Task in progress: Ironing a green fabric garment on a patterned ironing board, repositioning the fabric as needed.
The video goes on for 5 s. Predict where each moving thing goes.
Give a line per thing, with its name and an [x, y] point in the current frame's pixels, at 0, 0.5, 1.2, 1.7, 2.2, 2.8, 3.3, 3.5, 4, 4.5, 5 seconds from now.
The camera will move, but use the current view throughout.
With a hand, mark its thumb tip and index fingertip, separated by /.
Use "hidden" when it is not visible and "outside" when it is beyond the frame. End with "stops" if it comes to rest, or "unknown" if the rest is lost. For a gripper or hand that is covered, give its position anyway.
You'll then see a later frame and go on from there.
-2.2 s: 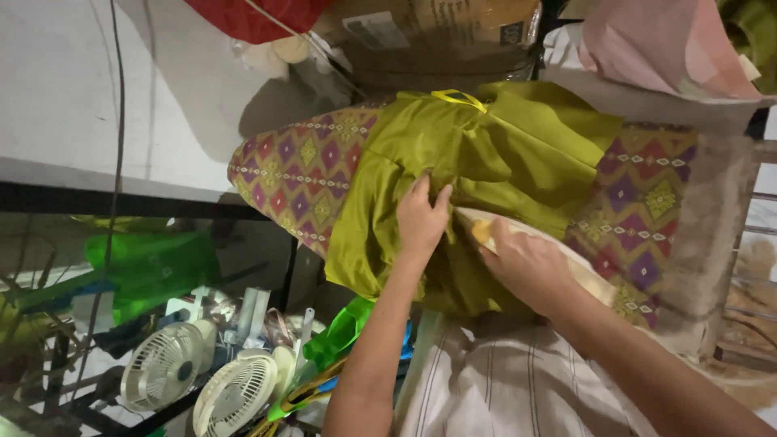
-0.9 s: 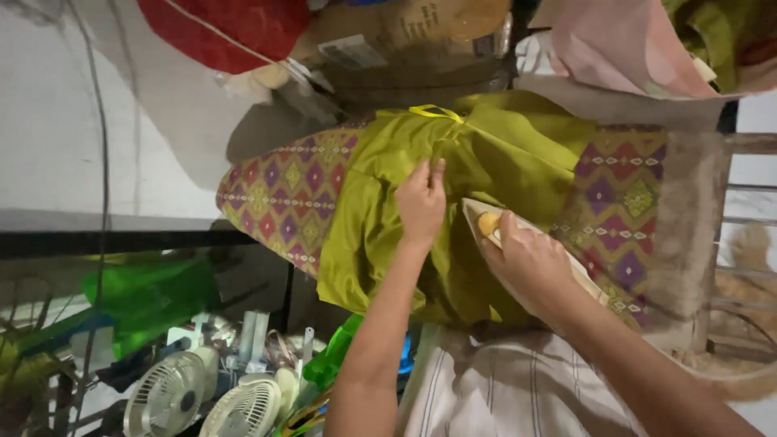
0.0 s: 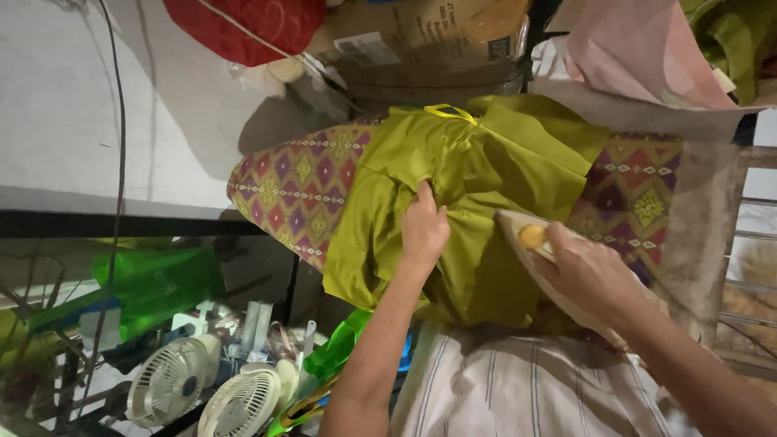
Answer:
cream clothes iron: [571, 277] [548, 254] [557, 251] outside hidden hidden hidden hidden outside stops
green garment with white lining: [459, 206] [458, 209] [459, 213] [476, 231] [481, 244] [491, 260] [372, 111] [386, 195] [481, 232] [472, 226] [473, 222]
left hand: [443, 205]/[424, 182] [455, 197]/[416, 168] [457, 162]/[451, 143] [489, 275]/[493, 275] [484, 303]/[468, 301] [400, 366]/[392, 335] [128, 404]/[147, 397] [393, 341]/[399, 339] [476, 361]/[470, 360] [582, 229]/[581, 195] [595, 236]/[610, 202]
right hand: [528, 256]/[551, 254] [490, 248]/[507, 228] [501, 237]/[517, 215] outside/[754, 234] unknown

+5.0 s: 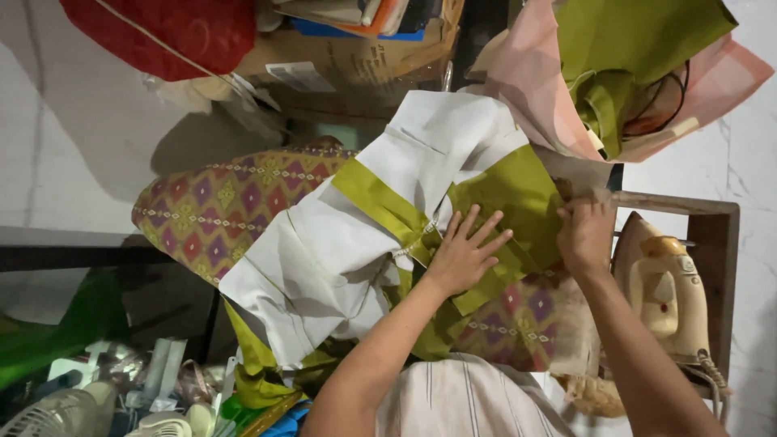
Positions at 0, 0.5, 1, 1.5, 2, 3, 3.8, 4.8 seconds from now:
cream clothes iron: [662, 295] [662, 295] [682, 321] [570, 330] [549, 299] [517, 255] [518, 256] [521, 263]
left hand: [502, 261]/[514, 230] [491, 265]/[520, 244] [486, 260]/[524, 245] [491, 260]/[511, 239] [479, 234]/[487, 207] [429, 251]/[446, 227] [438, 296]/[460, 267] [441, 298]/[462, 286]
right hand: [555, 208]/[570, 210] [636, 228]/[659, 213] [687, 288]/[694, 277] [559, 312]/[568, 291] [531, 276]/[545, 257] [500, 237]/[520, 220] [501, 233]/[521, 218] [500, 233]/[519, 213]

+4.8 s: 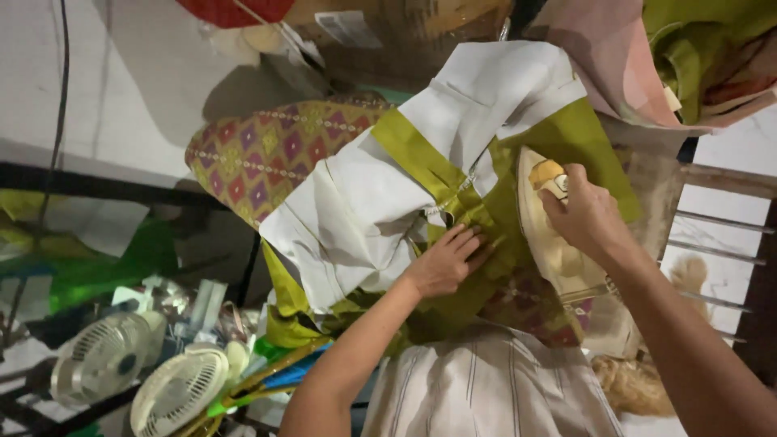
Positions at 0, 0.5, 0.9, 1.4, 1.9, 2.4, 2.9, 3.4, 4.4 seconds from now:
cream clothes iron: [559, 228] [589, 309] [590, 369] [539, 324] [508, 273] [502, 267] [506, 269] [506, 269] [490, 257]
green garment with white lining: [437, 206] [438, 203] [438, 203] [435, 202] [435, 191] [430, 192] [429, 194] [433, 196] [426, 191]
left hand: [468, 260]/[491, 249] [467, 266]/[497, 253] [469, 270]/[499, 256] [465, 261]/[474, 232] [441, 223]/[445, 205] [424, 228]/[429, 215] [425, 230]/[425, 209] [431, 234]/[426, 210] [433, 223]/[431, 201]
right hand: [539, 196]/[563, 176] [577, 280]/[594, 265] [571, 380]/[590, 321] [521, 330]/[533, 293] [481, 275]/[491, 243] [491, 240]/[501, 208] [505, 209]/[508, 160] [505, 205]/[509, 157] [480, 251]/[493, 216]

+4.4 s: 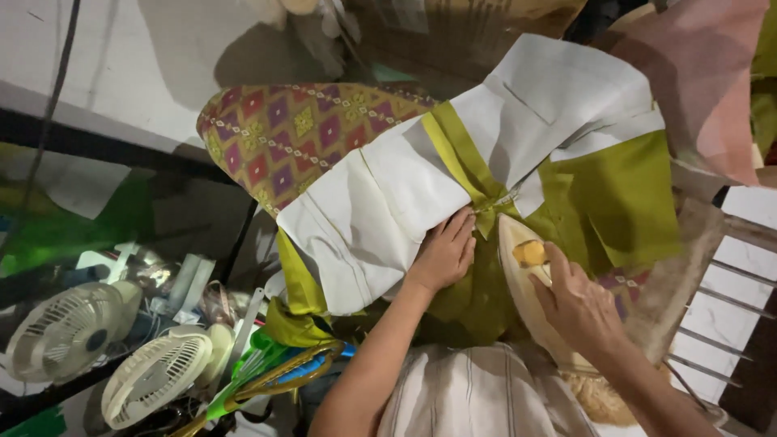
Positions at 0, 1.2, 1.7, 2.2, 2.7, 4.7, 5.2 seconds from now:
cream clothes iron: [546, 291] [622, 405] [745, 343] [751, 343] [757, 344] [644, 303] [606, 247]
left hand: [476, 241]/[475, 217] [557, 223]/[551, 178] [519, 275]/[527, 238] [404, 219]/[403, 205] [413, 206]/[410, 198] [513, 175]/[523, 177] [527, 142]/[530, 126]
right hand: [530, 280]/[546, 245] [608, 392]/[623, 351] [745, 310]/[725, 292] [616, 173]/[630, 160] [678, 169]/[677, 166] [638, 289]/[668, 259] [587, 217]/[618, 222]

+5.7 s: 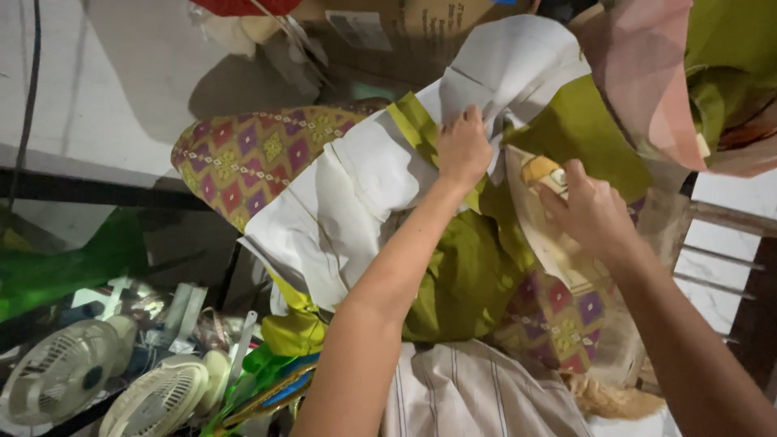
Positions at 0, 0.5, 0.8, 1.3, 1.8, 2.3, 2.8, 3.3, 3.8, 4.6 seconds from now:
cream clothes iron: [559, 221] [602, 293] [559, 288] [493, 254] [493, 265] [501, 299] [474, 295] [450, 279] [447, 283] [439, 276]
green garment with white lining: [443, 200] [438, 204] [439, 200] [439, 197] [441, 198] [436, 201] [435, 198] [429, 197] [427, 199] [420, 196]
left hand: [484, 123]/[478, 125] [425, 239]/[437, 220] [435, 241]/[438, 221] [401, 233]/[410, 223] [412, 296]/[403, 274] [391, 262]/[388, 271] [383, 232]/[381, 226] [372, 236]/[377, 235] [373, 231]/[372, 226] [318, 224]/[313, 224]
right hand: [536, 193]/[562, 183] [586, 263]/[614, 262] [552, 281]/[561, 249] [461, 252]/[478, 231] [462, 260]/[477, 239] [463, 309]/[470, 278] [434, 293]/[452, 275] [411, 269]/[431, 257] [405, 275]/[426, 263] [407, 264]/[428, 247]

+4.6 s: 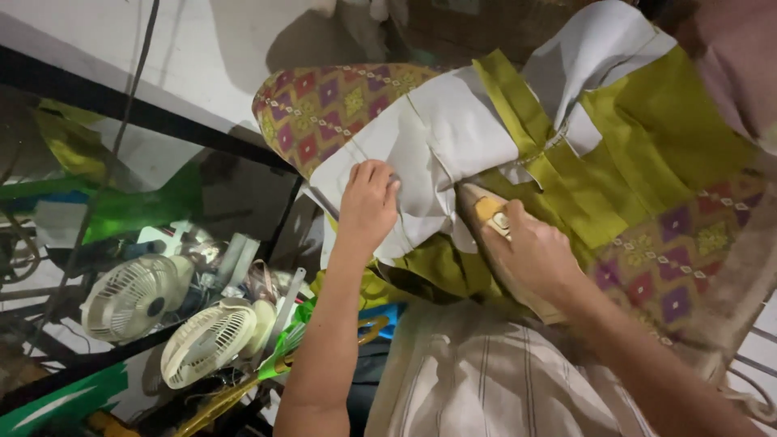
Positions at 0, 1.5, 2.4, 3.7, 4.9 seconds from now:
cream clothes iron: [516, 250] [549, 276] [679, 370] outside outside
green garment with white lining: [510, 164] [515, 169] [523, 180] [523, 180] [534, 176]
left hand: [397, 182]/[392, 182] [422, 185]/[418, 181] [506, 210]/[508, 186] [515, 244]/[478, 210] [577, 226]/[559, 195]
right hand: [484, 234]/[506, 219] [496, 270]/[512, 252] [679, 373]/[664, 318] outside/[641, 418] unknown

